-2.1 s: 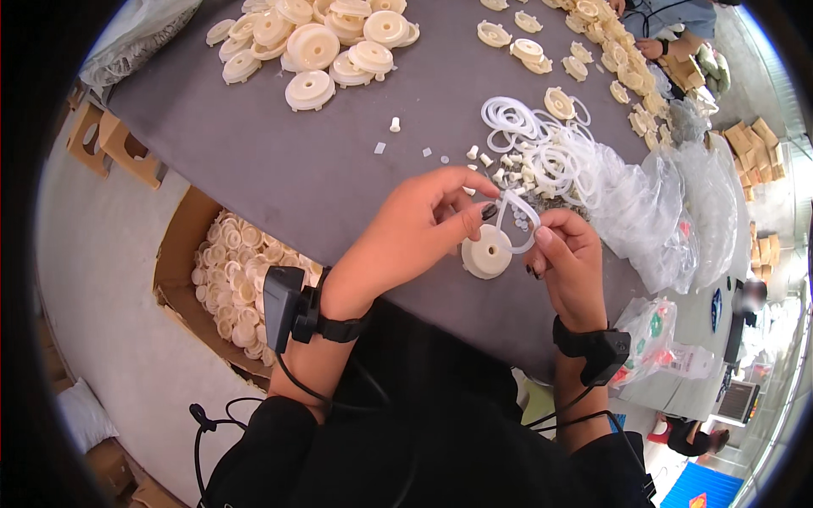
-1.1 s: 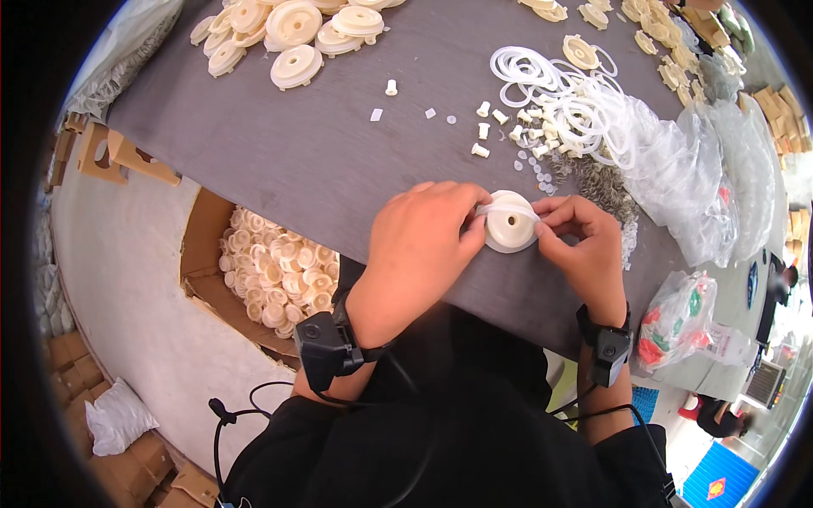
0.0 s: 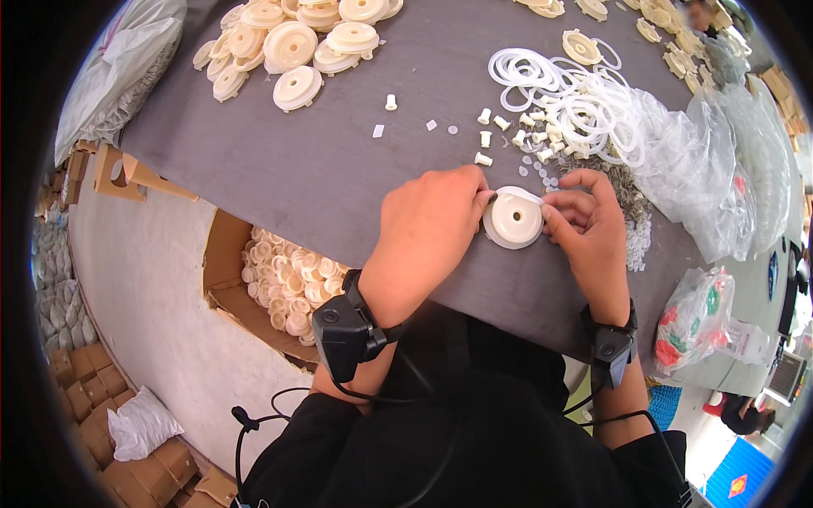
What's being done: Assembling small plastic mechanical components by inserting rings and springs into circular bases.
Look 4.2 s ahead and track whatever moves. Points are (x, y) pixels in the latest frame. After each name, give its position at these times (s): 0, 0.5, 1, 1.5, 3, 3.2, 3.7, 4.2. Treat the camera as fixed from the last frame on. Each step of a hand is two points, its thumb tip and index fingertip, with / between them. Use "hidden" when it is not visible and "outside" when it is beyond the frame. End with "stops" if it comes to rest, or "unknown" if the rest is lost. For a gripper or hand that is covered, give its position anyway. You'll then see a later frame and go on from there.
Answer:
cream circular base: (514, 217) (510, 224) (422, 88) (354, 5) stops
cream circular base: outside outside outside outside (478, 202) stops
white silicone ring: (513, 218) (511, 227) (423, 91) hidden hidden hidden hidden hidden
white silicone ring: hidden hidden hidden hidden hidden hidden (546, 72) (504, 192)
left hand: (484, 195)/(470, 202) (498, 194)/(476, 192) (435, 117)/(399, 64) (437, 37)/(428, 7) (420, 28)/(422, 15) (419, 32)/(419, 18) (489, 60)/(491, 33) (474, 206)/(476, 184)
right hand: (545, 210)/(559, 187) (541, 212)/(555, 189) (560, 210)/(562, 197) (584, 113)/(593, 88) (491, 238)/(485, 170) (527, 160)/(534, 107) (570, 74)/(567, 67) (535, 212)/(530, 195)

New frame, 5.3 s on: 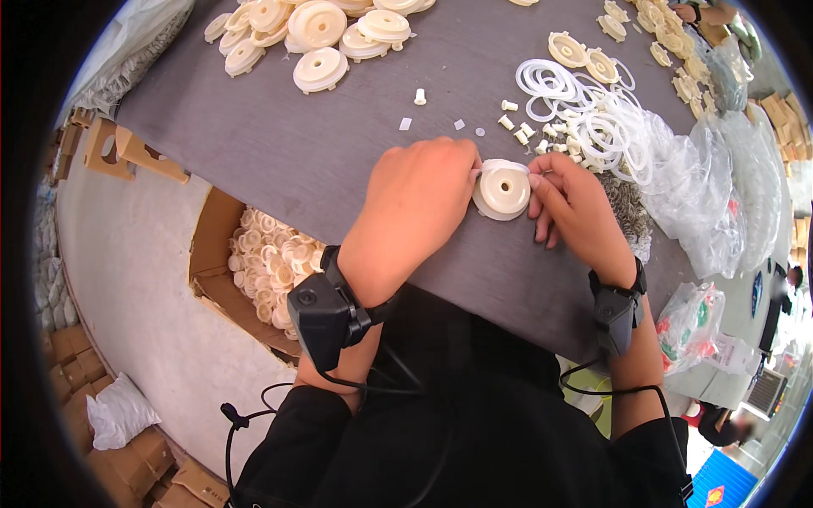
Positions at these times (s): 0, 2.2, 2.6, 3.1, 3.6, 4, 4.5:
cream circular base: (568, 50) hidden (495, 192) stops
white silicone ring: hidden hidden (549, 81) (522, 192) (496, 199) stops
left hand: (465, 173)/(463, 167) (516, 224)/(523, 175) (519, 183)/(499, 132) (491, 185)/(500, 163) (465, 192)/(464, 183) (463, 170)/(463, 160) (495, 208)/(489, 164)
right hand: (534, 184)/(527, 185) (542, 155)/(542, 146) (565, 87)/(563, 78) (543, 182)/(534, 173) (527, 193)/(525, 185) (524, 177)/(526, 174) (541, 160)/(540, 153)

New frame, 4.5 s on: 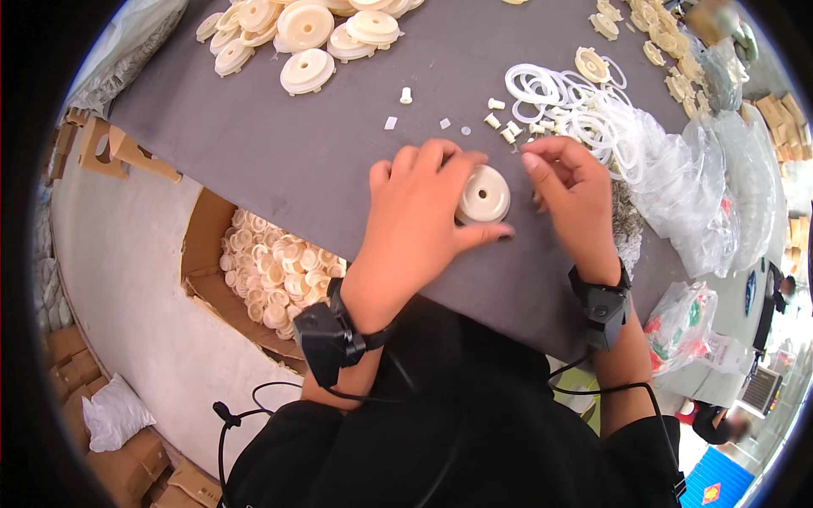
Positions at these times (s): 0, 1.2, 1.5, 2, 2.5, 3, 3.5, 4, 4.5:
cream circular base: (483, 196) outside stops
cream circular base: (592, 65) (476, 179) (469, 177) (469, 177) (469, 177) (469, 167) (425, 109) hidden hidden
cream circular base: outside outside outside outside outside outside outside outside (473, 218)
white silicone ring: (611, 72) (616, 71) (618, 69) (492, 187) (478, 173) (475, 167) (439, 112) hidden hidden
left hand: (480, 208)/(474, 164) (491, 165)/(482, 147) (490, 151)/(479, 125) (475, 175)/(481, 158) (443, 153)/(446, 147) (453, 137)/(434, 142) (443, 133)/(423, 83) (381, 18)/outside (474, 224)/(468, 184)
right hand: (528, 159)/(526, 153) (615, 72)/(622, 66) (623, 71)/(627, 66) (527, 173)/(521, 169) (507, 164)/(509, 159) (506, 153)/(510, 145) (539, 102)/(542, 82) (511, 12)/outside (491, 195)/(490, 192)

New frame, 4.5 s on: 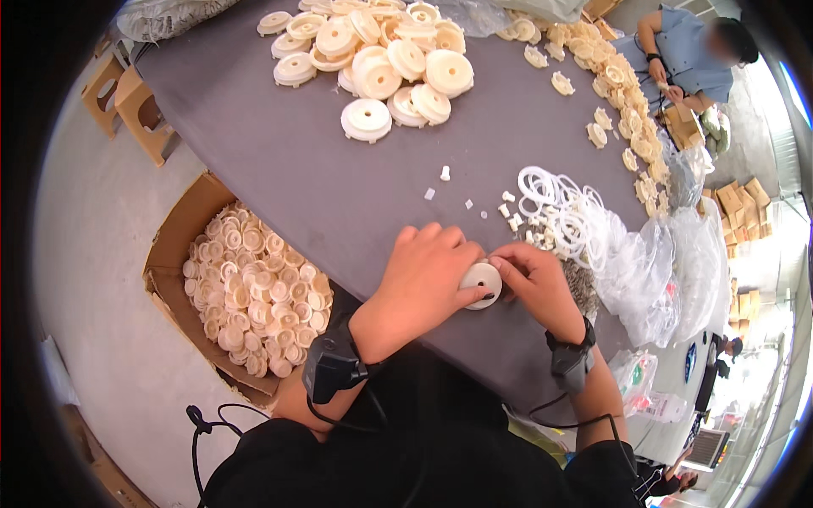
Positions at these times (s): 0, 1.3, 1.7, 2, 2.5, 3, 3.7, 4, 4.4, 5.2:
cream circular base: (480, 284) (492, 273) (492, 273) (492, 273) (492, 273) (470, 253) (490, 258) (486, 260) (492, 242) hidden
white silicone ring: hidden (493, 284) (487, 277) (497, 284) (492, 273) (456, 245) (488, 258) (485, 260) (489, 244) hidden
left hand: (476, 289)/(477, 256) (472, 270)/(475, 260) (468, 259)/(470, 251) (476, 280)/(478, 270) (465, 286)/(468, 257) (416, 245)/(425, 232) (468, 235)/(469, 228) (480, 235)/(468, 227) (483, 257)/(482, 209) (496, 153)/(493, 149)
right hand: (492, 268)/(489, 265) (511, 291)/(511, 271) (510, 277)/(507, 269) (515, 295)/(511, 289) (504, 296)/(509, 270) (489, 269)/(489, 258) (512, 249)/(510, 249) (520, 242)/(519, 242) (581, 215)/(577, 216) (562, 118)/(571, 98)

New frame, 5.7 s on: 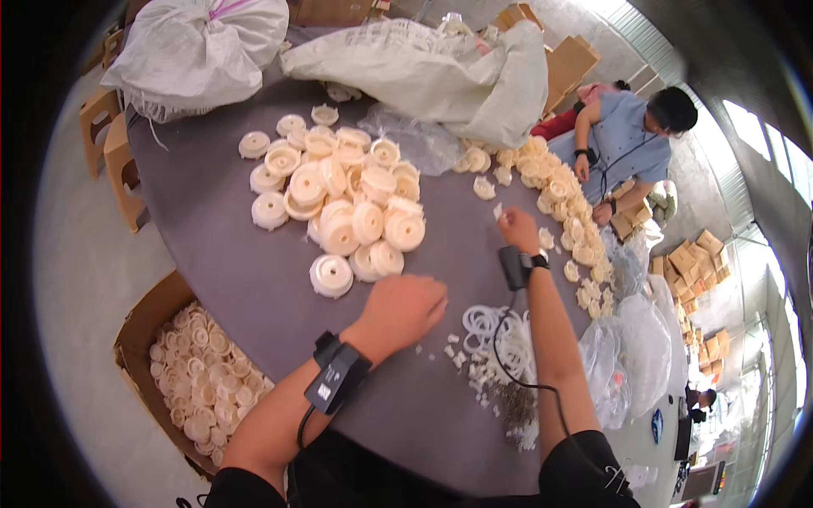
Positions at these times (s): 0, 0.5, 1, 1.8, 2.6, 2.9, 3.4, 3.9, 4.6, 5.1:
cream circular base: (499, 212) (431, 405) (431, 405) (431, 405) (431, 405) (431, 405) (433, 410) (433, 410) hidden hidden
cream circular base: (546, 237) (546, 237) (546, 237) (546, 237) (546, 237) (546, 237) (546, 237) (546, 237) (546, 237) (535, 250)
white silicone ring: hidden hidden (487, 323) (483, 379) (432, 408) (433, 404) (434, 412) (434, 413) hidden hidden
left hand: (440, 306)/(434, 302) (436, 286)/(431, 281) (463, 318)/(468, 295) (470, 368)/(472, 360) (417, 393)/(416, 391) (419, 386)/(414, 383) (425, 431)/(431, 393) (426, 430)/(432, 393) (420, 332)/(425, 312) (427, 324)/(423, 318)
right hand: (501, 222)/(501, 215) (465, 379)/(465, 371) (502, 324)/(501, 317) (497, 364)/(487, 360) (454, 404)/(456, 401) (451, 397)/(452, 393) (454, 408)/(451, 396) (456, 422)/(449, 396) (456, 402)/(452, 392) (532, 260)/(543, 244)

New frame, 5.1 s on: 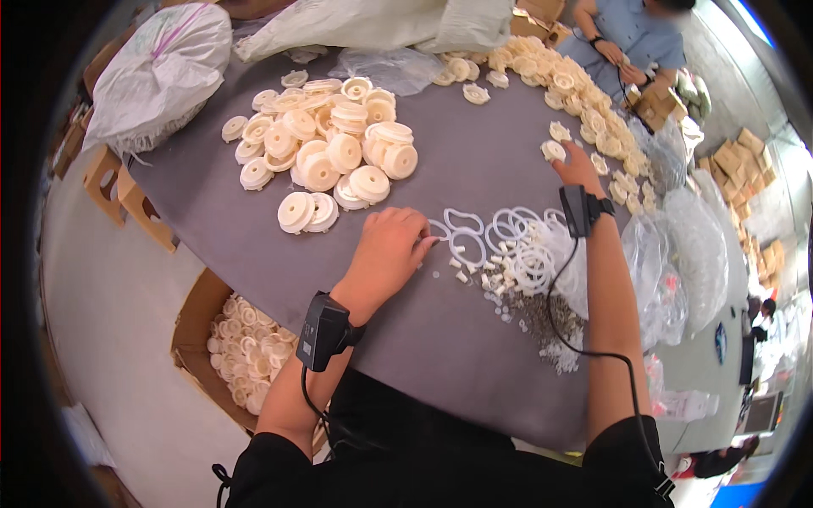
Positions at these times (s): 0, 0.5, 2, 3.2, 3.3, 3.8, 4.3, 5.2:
cream circular base: (553, 151) (521, 165) (434, 317) hidden hidden hidden hidden hidden
white silicone ring: (438, 231) (399, 216) (436, 322) hidden hidden hidden hidden hidden
pile of white rings: (525, 248) (525, 248) (525, 248) (512, 239) (526, 239) (573, 235) (566, 251) (566, 251)
pile of metal springs: (546, 316) (546, 316) (546, 316) (516, 302) (517, 298) (565, 280) (579, 309) (579, 309)
pile of small white plugs: (500, 277) (500, 277) (500, 277) (499, 276) (508, 276) (563, 265) (552, 270) (552, 270)
clear plastic bag: (645, 273) (645, 273) (645, 273) (645, 273) (621, 289) (642, 287) stops
small white plug: (390, 241) (390, 241) (390, 241) (390, 241) (390, 241) (390, 241) (425, 260) (495, 298)
left hand: (428, 244)/(421, 239) (392, 199)/(391, 200) (410, 303)/(416, 293) (475, 281)/(486, 222) (485, 283)/(503, 231) (550, 269)/(570, 239) (456, 265)/(469, 217) (480, 298)/(491, 291)
right hand: (549, 161)/(559, 143) (518, 188)/(518, 151) (462, 308)/(465, 300) (504, 299)/(526, 257) (504, 298)/(524, 258) (558, 282)/(569, 252) (511, 323)/(518, 293) (490, 306)/(492, 286)

